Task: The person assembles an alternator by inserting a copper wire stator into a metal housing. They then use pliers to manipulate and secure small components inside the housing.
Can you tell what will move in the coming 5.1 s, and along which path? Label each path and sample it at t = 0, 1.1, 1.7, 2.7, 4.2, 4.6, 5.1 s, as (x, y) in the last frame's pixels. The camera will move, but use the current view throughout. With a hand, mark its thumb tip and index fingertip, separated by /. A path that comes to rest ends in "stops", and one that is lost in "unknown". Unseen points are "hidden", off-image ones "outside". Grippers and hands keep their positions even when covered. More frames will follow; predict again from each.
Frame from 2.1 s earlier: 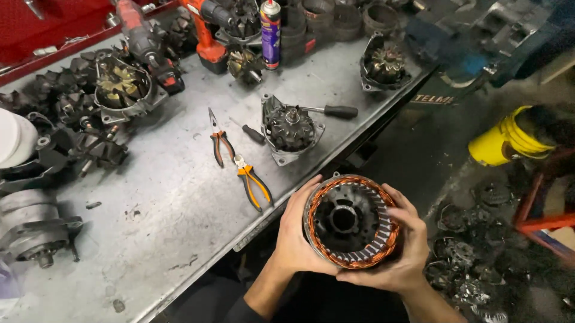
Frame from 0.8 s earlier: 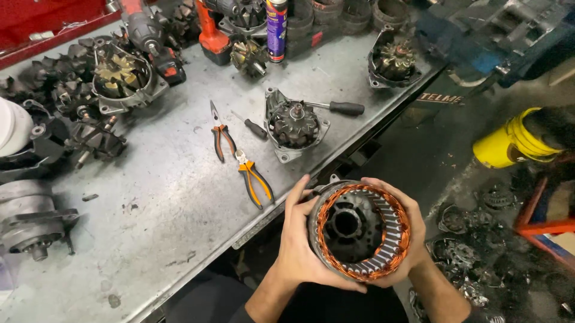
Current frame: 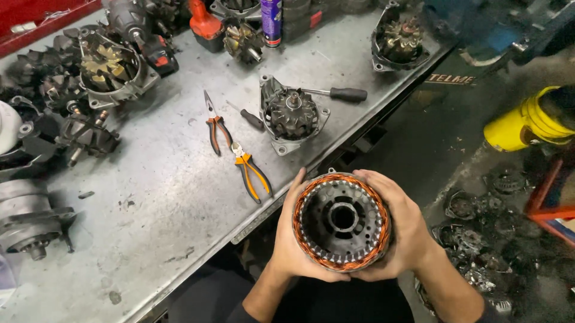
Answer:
copper wire stator ring: (341, 223) (349, 214) (360, 217) (362, 204) (372, 190) stops
slotted metal alternator housing: (342, 217) (342, 216) (353, 217) (354, 206) (350, 212) stops
left hand: (346, 276)/(307, 179) (353, 263)/(322, 182) (363, 271)/(327, 178) (358, 258)/(327, 168) (358, 243)/(323, 165) stops
right hand: (351, 263)/(367, 177) (331, 235)/(337, 229) (356, 220)/(347, 224) (358, 214)/(349, 214) (358, 206)/(344, 210) (349, 198)/(350, 204) (350, 197)/(348, 203)

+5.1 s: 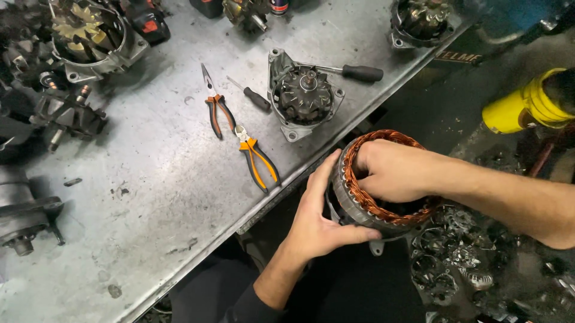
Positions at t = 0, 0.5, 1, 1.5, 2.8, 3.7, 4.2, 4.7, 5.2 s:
copper wire stator ring: (387, 181) (390, 180) (391, 182) (391, 181) (392, 178) (389, 195) (387, 193) (384, 189) (384, 189)
left hand: (374, 237)/(337, 152) (375, 238)/(340, 151) (374, 240)/(342, 151) (372, 241)/(344, 152) (368, 233)/(340, 186) (362, 251)/(340, 164) (360, 248)/(340, 166) (358, 246)/(340, 180) (356, 244)/(332, 193)
right hand: (365, 186)/(363, 193) (366, 185)/(360, 190) (365, 186)/(365, 192) (365, 187)/(365, 190) (367, 184)/(371, 185) (364, 205)/(370, 200) (367, 203)/(369, 194) (360, 201)/(360, 198) (365, 202)/(359, 198)

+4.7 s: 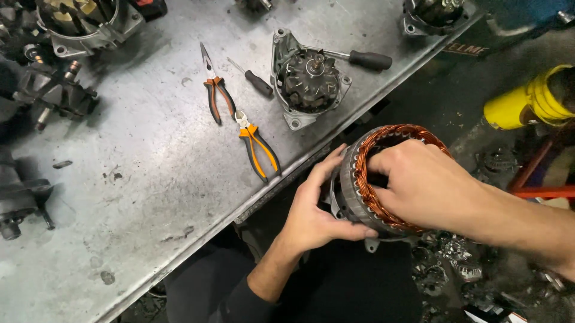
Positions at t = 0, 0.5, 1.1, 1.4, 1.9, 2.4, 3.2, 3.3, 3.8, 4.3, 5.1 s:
copper wire stator ring: (395, 180) (395, 180) (392, 189) (400, 211) (403, 201) (414, 206) (403, 190) (403, 188) (405, 189) (411, 194) (405, 196)
slotted metal alternator housing: (367, 201) (365, 201) (366, 204) (382, 202) (386, 198) (391, 197) (388, 201) (386, 200) (382, 201) (389, 200) (393, 203)
left hand: (367, 237)/(351, 169) (365, 236)/(341, 183) (363, 242)/(342, 182) (363, 249)/(346, 192) (369, 244)/(340, 182) (376, 248)/(360, 152) (384, 248)/(370, 154) (388, 250)/(366, 153) (386, 248)/(367, 151) (381, 249)/(363, 156) (378, 249)/(369, 159)
right hand: (370, 191)/(370, 188) (376, 193)/(369, 189) (376, 204)/(377, 197) (420, 165)/(404, 133) (432, 176)/(401, 145) (438, 180)/(415, 147) (413, 177)/(426, 190) (411, 174)/(420, 194) (408, 171)/(416, 178) (429, 155)/(435, 158) (401, 181)/(414, 191)

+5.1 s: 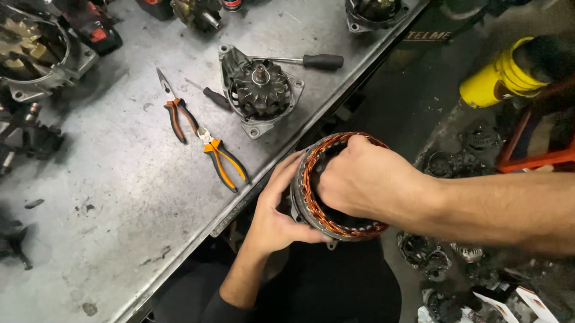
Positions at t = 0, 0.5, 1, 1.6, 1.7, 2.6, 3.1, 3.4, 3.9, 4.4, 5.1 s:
copper wire stator ring: (350, 187) (349, 186) (349, 185) (339, 193) (340, 196) (381, 205) (410, 184) (431, 195) (327, 205) (210, 185) (173, 216)
slotted metal alternator housing: (336, 196) (336, 194) (336, 193) (331, 192) (331, 193) (330, 203) (371, 192) (379, 206) (270, 235) (178, 208) (200, 234)
left hand: (329, 243)/(308, 157) (335, 243)/(306, 159) (339, 244)/(304, 158) (321, 258)/(300, 157) (317, 263)/(297, 157) (345, 259)/(328, 157) (387, 237)/(366, 141) (391, 258)/(381, 155) (295, 291)/(249, 169) (127, 218)/(181, 186) (138, 238)/(176, 211)
right hand: (345, 173)/(358, 180) (337, 181)/(343, 186) (340, 187)/(334, 188) (396, 150)/(357, 140) (401, 148)/(370, 127) (388, 181)/(387, 135) (407, 235)/(409, 127) (431, 257)/(429, 130) (331, 255)/(309, 130) (181, 205)/(168, 152) (201, 173)/(170, 181)

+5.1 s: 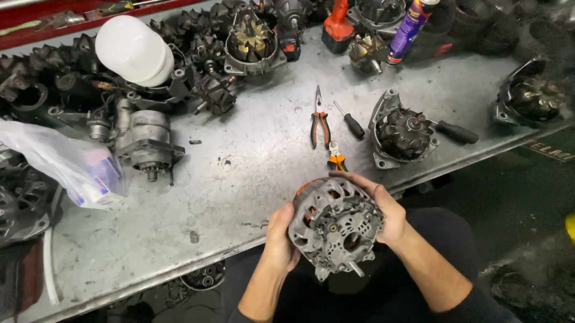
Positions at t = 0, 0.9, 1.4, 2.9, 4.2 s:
copper wire stator ring: (322, 205) (292, 198) (285, 153) (310, 154) (290, 164)
slotted metal alternator housing: (338, 230) (317, 209) (310, 158) (311, 180) (290, 161)
left hand: (285, 207)/(312, 200) (276, 190)/(293, 206) (281, 144)/(288, 172) (293, 149)/(290, 175) (246, 173)/(255, 147)
right hand: (381, 185)/(334, 176) (319, 260)/(319, 164) (306, 195)/(302, 124) (327, 167)/(305, 129) (325, 136)/(301, 140)

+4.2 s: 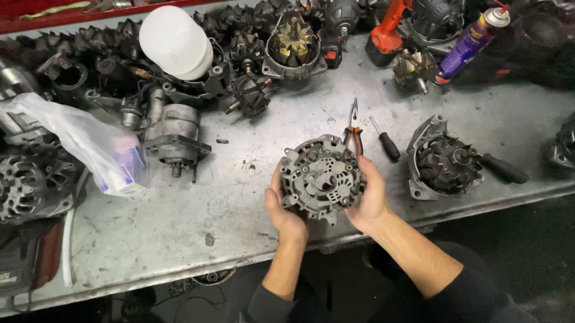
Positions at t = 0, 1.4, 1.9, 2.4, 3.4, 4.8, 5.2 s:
copper wire stator ring: (322, 182) (293, 220) (295, 234) (289, 231) (289, 225) (299, 235) (289, 231)
slotted metal alternator housing: (322, 179) (317, 222) (312, 212) (309, 214) (310, 207) (306, 214) (301, 211)
left hand: (275, 186)/(287, 159) (286, 196)/(295, 200) (265, 202)/(293, 200) (325, 248)/(296, 215) (337, 244)/(306, 210) (313, 235)/(301, 218) (311, 234)/(294, 210)
right hand: (363, 158)/(335, 156) (329, 177)/(322, 196) (339, 180)/(319, 195) (331, 196)/(314, 214) (327, 186)/(313, 214) (331, 188)/(313, 212) (333, 203)/(341, 201)

